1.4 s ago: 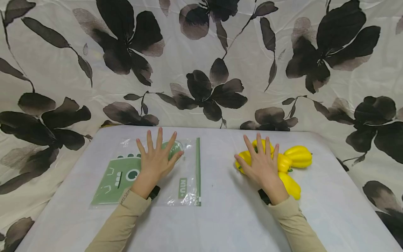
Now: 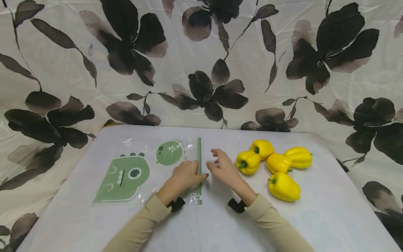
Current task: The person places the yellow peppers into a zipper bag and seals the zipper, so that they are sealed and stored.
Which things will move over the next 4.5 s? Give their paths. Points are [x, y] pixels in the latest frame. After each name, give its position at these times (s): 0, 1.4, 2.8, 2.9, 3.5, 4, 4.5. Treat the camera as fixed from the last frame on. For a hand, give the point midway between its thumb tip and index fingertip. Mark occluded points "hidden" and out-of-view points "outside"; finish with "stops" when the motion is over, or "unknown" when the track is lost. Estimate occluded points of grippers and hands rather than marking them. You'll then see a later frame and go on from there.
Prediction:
left hand: [196, 175] [190, 170] [191, 183] stops
right hand: [203, 156] [192, 171] [196, 161] [199, 156] [241, 155] [237, 162] [231, 166]

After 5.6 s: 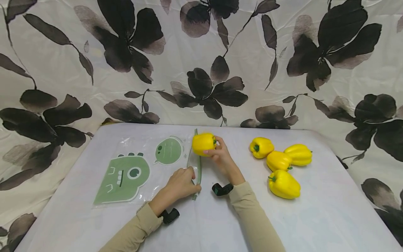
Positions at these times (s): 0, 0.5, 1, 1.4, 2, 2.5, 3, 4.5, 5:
yellow bell pepper: [204, 144] [202, 151] [199, 150] [198, 149] [192, 146] stops
yellow bell pepper: [261, 148] [261, 148] [261, 148] [261, 148] [261, 148] [261, 148] [261, 148] [260, 148] [254, 141]
right hand: [203, 143] [199, 150] [194, 147] [193, 147] [191, 145] [191, 144] [191, 145] [253, 149] [246, 141]

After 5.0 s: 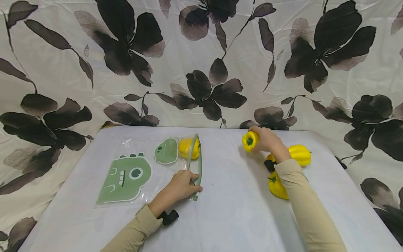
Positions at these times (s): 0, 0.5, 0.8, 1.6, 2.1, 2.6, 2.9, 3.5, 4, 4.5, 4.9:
yellow bell pepper: [253, 141] [228, 129] [212, 143] [200, 162] [194, 161] [191, 163] [190, 164] [187, 163] [181, 162] stops
right hand: [244, 141] [223, 130] [209, 143] [196, 161] [194, 162] [193, 164] [193, 164] [191, 164] [210, 164] [270, 186] [267, 188]

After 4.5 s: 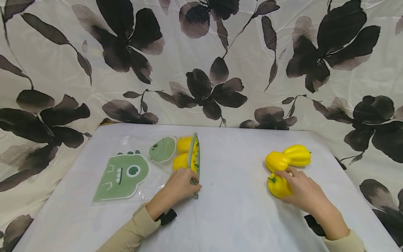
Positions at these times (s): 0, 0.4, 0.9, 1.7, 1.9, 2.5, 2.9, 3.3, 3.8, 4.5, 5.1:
yellow bell pepper: [281, 185] [279, 188] [263, 165] [214, 148] [209, 155] [201, 159] [198, 161] [193, 162] [191, 163] [182, 164] [179, 164]
right hand: [270, 186] [267, 188] [251, 164] [212, 148] [207, 154] [199, 159] [194, 160] [192, 162] [197, 162] [193, 166] [222, 155]

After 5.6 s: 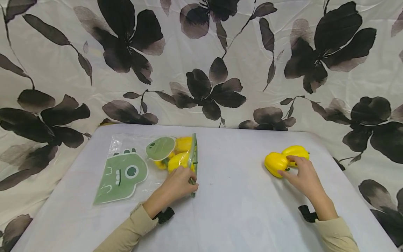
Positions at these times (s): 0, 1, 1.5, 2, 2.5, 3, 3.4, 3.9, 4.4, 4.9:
yellow bell pepper: [276, 164] [264, 156] [231, 137] [213, 147] [206, 154] [202, 156] [200, 158] [202, 160] [194, 160] [188, 163]
right hand: [277, 162] [260, 154] [230, 135] [211, 144] [205, 150] [200, 153] [199, 155] [200, 156] [192, 159] [193, 162]

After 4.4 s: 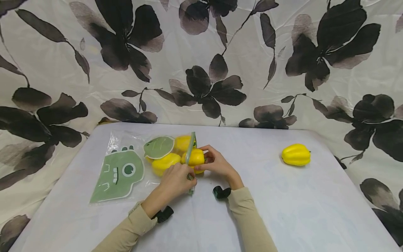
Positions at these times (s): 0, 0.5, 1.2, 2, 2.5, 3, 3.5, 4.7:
yellow bell pepper: [193, 160] [188, 162] [179, 161] stops
yellow bell pepper: [296, 155] [296, 155] [296, 155] [296, 155] [296, 155] [289, 155] [285, 151] [219, 138]
right hand: [191, 158] [192, 162] [193, 159] [298, 133] [293, 150] [283, 151] [279, 147] [214, 136]

